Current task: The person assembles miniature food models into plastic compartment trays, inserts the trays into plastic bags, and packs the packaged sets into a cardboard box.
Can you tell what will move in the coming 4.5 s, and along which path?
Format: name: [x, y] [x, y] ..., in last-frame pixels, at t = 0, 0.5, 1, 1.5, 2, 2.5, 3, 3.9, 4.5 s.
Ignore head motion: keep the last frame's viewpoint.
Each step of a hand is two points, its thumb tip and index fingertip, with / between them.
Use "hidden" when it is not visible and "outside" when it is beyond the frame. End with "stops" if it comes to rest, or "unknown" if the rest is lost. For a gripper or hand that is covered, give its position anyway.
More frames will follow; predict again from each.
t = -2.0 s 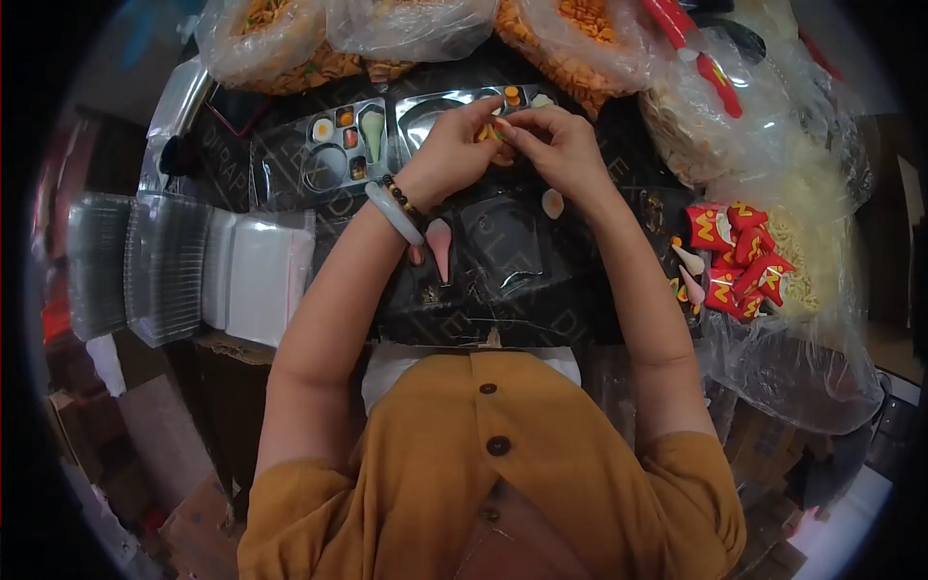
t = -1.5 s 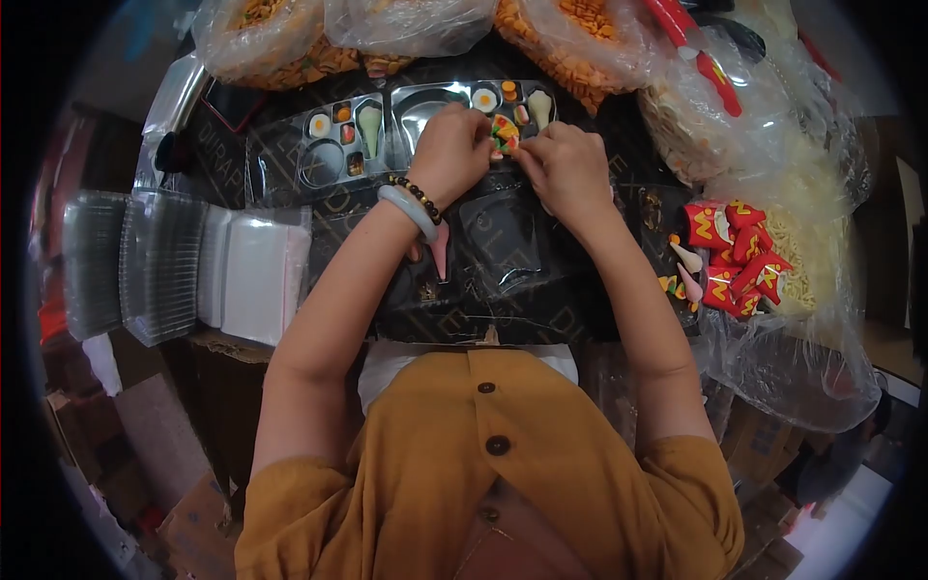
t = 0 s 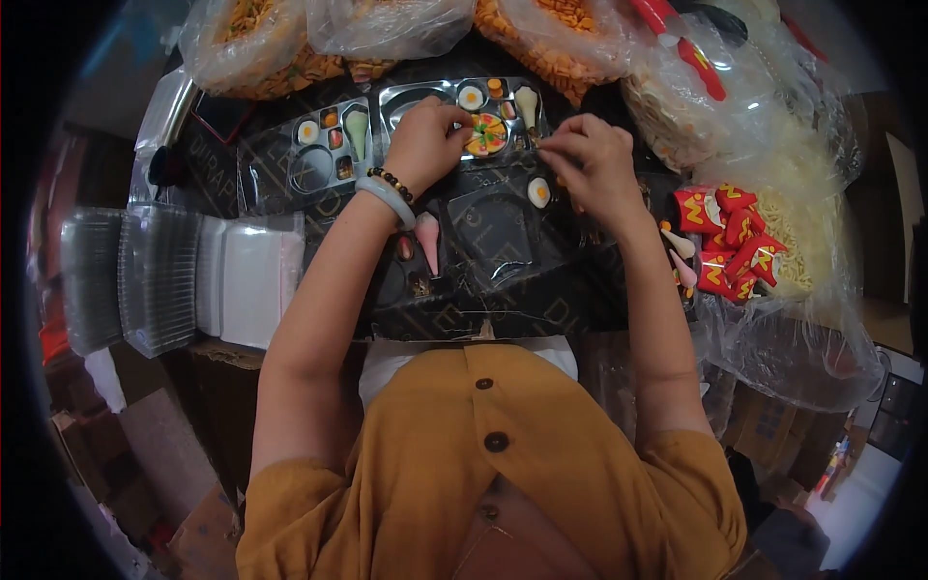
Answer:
handful of miniature pizza slices: hidden hidden [461, 155] [542, 244] [535, 248] hidden hidden hidden [539, 220]
left hand: [466, 133]/[467, 125] [474, 141]/[465, 122] [470, 140]/[474, 112] [550, 259]/[551, 183] [542, 258]/[538, 186] [552, 228]/[559, 221] [551, 217]/[546, 211] [549, 216]/[545, 209] [535, 171]/[533, 140]
right hand: [545, 161]/[546, 154] [517, 157]/[506, 145] [541, 197]/[539, 179] [563, 247]/[564, 235] [578, 250]/[578, 238] [586, 212]/[584, 207] [581, 224]/[579, 211] [574, 232]/[584, 228] [568, 229]/[569, 215]

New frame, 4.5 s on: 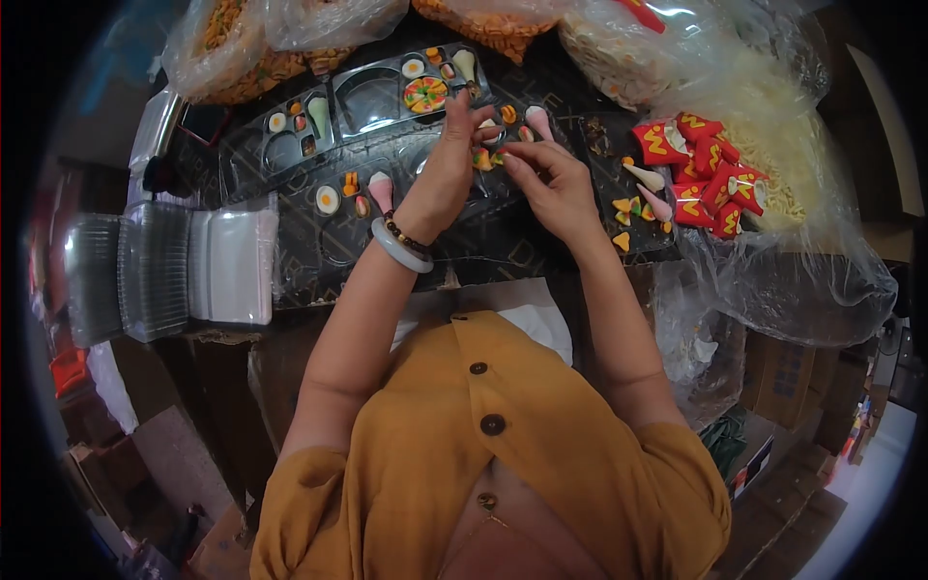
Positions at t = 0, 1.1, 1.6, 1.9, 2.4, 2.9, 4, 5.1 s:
handful of miniature pizza slices: [481, 158] [500, 165] [508, 158] stops
handful of miniature pizza slices: hidden hidden hidden hidden hidden [219, 18] [493, 168] [517, 192]
left hand: [455, 103]/[469, 91] [466, 204]/[473, 192] [461, 201]/[491, 163] [395, 109]/[390, 72] [240, 39]/[242, 31] [205, 12]/[210, 2] [500, 159]/[498, 155] [531, 194]/[532, 178]
right hand: [510, 161]/[510, 150] [509, 173]/[510, 159] [525, 175]/[522, 160] [543, 179]/[541, 161] [502, 192]/[497, 178] [504, 178]/[501, 166] [523, 158]/[517, 156] [552, 204]/[547, 187]

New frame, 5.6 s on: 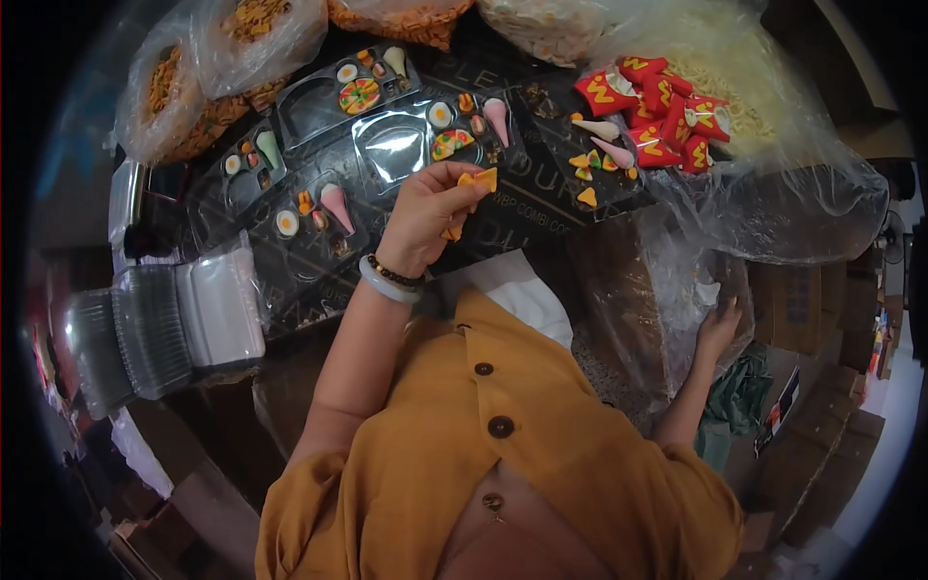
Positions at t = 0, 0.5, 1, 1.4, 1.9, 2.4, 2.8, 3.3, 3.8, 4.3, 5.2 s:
handful of miniature pizza slices: [471, 186] [444, 191] [425, 178] [427, 183] hidden hidden hidden [410, 176] [425, 162] [440, 148] [425, 193]
miniature pizza slice: hidden hidden [442, 170] [443, 173] [468, 153] [470, 158] [465, 152] [469, 153] hidden hidden hidden
left hand: [482, 188]/[483, 174] [451, 192]/[458, 178] [428, 183]/[429, 165] [446, 182]/[443, 168] [441, 169]/[435, 162] [444, 170]/[437, 161] [444, 171]/[437, 166] [387, 121]/[408, 129] [464, 161]/[466, 159] [461, 144]/[457, 137] [410, 147]/[437, 142]
right hand: [721, 295]/[731, 287] [472, 176]/[461, 166] [461, 170]/[452, 158] [451, 172]/[445, 163] [477, 144]/[477, 140] [482, 149]/[486, 141] [475, 153]/[479, 149] [500, 168]/[496, 150] [489, 146]/[487, 141] [628, 195]/[627, 194] [452, 169]/[450, 156]

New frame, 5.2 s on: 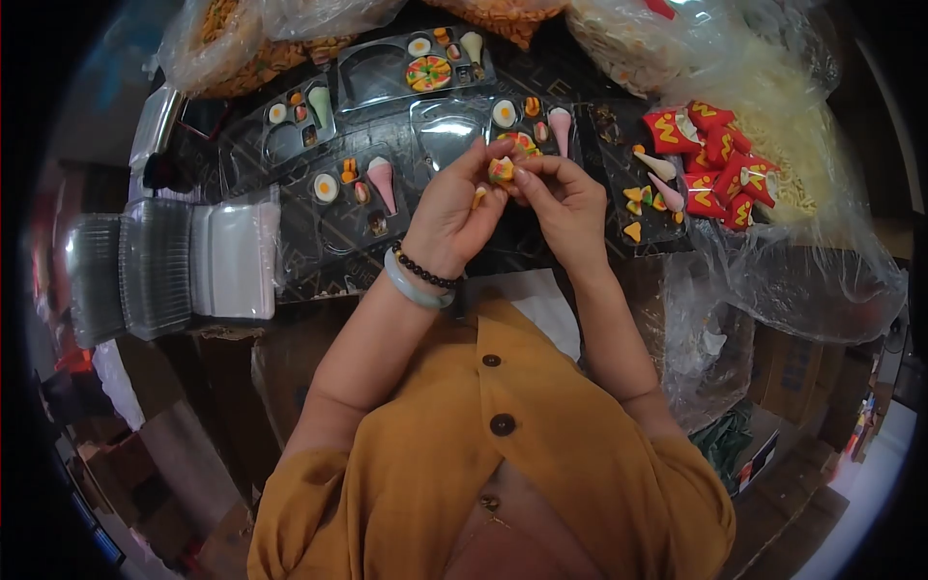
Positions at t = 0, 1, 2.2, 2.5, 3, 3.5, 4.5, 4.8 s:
handful of miniature pizza slices: [483, 191] hidden hidden hidden hidden hidden [292, 230] [305, 230]
miniature pizza slice: hidden hidden hidden hidden hidden [407, 94] [344, 208] [349, 208]
left hand: [478, 141]/[506, 143] [498, 163]/[494, 161] [420, 111]/[426, 91] [374, 87]/[375, 79] [388, 83]/[392, 83] [363, 78]/[369, 89] [301, 227]/[279, 186] [306, 238]/[277, 186]
right hand: [518, 175]/[518, 161] [532, 172]/[535, 164] [494, 91]/[491, 76] [479, 77]/[478, 75] [469, 78]/[472, 76] [392, 100]/[392, 92] [330, 204]/[331, 198] [316, 229]/[319, 225]

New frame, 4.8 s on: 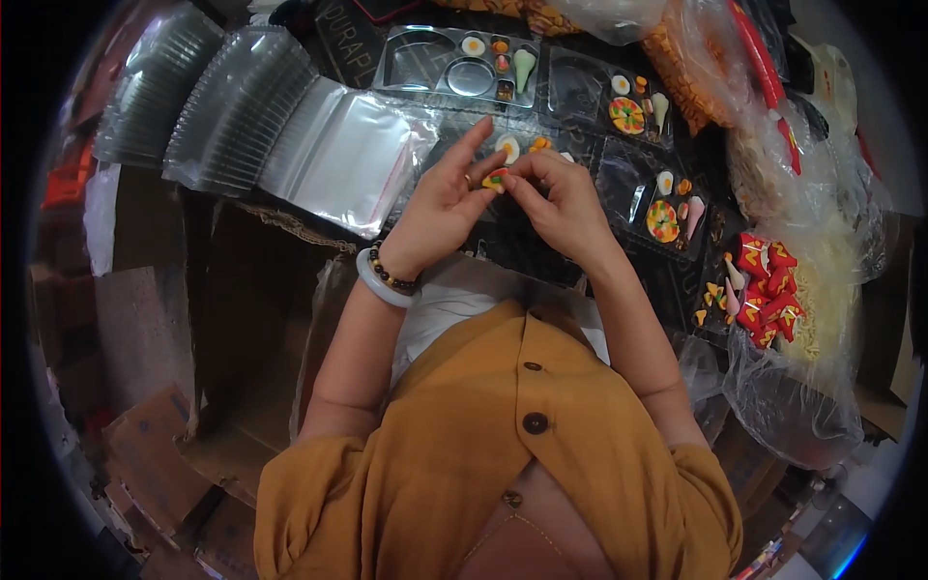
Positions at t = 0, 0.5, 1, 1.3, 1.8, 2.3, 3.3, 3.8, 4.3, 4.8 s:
handful of miniature pizza slices: [494, 180] [487, 194] [512, 182] [515, 183] [511, 182] [512, 183] [520, 175] stops
handful of miniature pizza slices: hidden hidden hidden hidden hidden hidden hidden hidden [486, 76] [500, 174]
left hand: [492, 188]/[489, 121] [484, 149]/[487, 119] [498, 200]/[507, 185] [495, 198]/[504, 181] [495, 198]/[498, 185] [499, 194]/[500, 180] outside outside [488, 35]/[509, 35] [534, 126]/[546, 133]
right hand: [504, 186]/[506, 184] [502, 198]/[501, 188] [543, 190]/[542, 187] [533, 197]/[535, 189] [532, 194]/[530, 185] [534, 192]/[523, 180] [574, 214]/[576, 191] [581, 210]/[582, 192] [578, 171]/[577, 160] [559, 130]/[553, 120]

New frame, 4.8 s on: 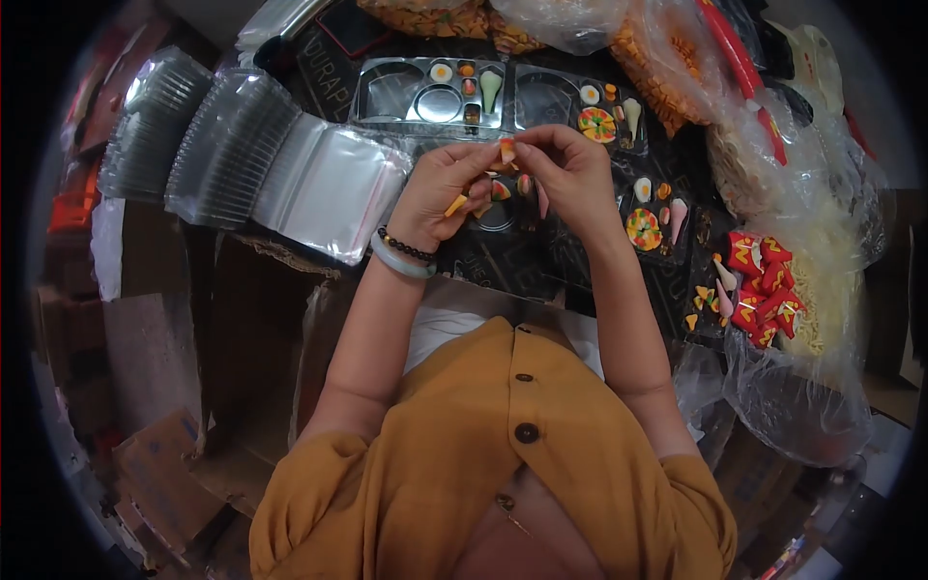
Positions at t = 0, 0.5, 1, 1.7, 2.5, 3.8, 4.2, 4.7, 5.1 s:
handful of miniature pizza slices: [464, 196] [457, 194] [465, 200] [444, 198] [443, 189] [461, 201] stops
miniature pizza slice: [508, 151] [503, 209] hidden hidden hidden hidden hidden hidden [507, 208]
left hand: [493, 146]/[507, 152] [477, 187]/[478, 171] [487, 202]/[496, 183] [472, 188]/[476, 185] [464, 166]/[469, 171] [478, 212]/[472, 199] [479, 208]/[477, 194] [482, 204]/[476, 194] [482, 219]/[475, 196]
right hand: [517, 148]/[513, 138] [515, 218]/[522, 215] [497, 207]/[502, 200] [504, 219]/[505, 215] [492, 227]/[494, 213] [508, 224]/[507, 219] [509, 221]/[499, 209] [509, 215]/[503, 201] [537, 221]/[536, 201]

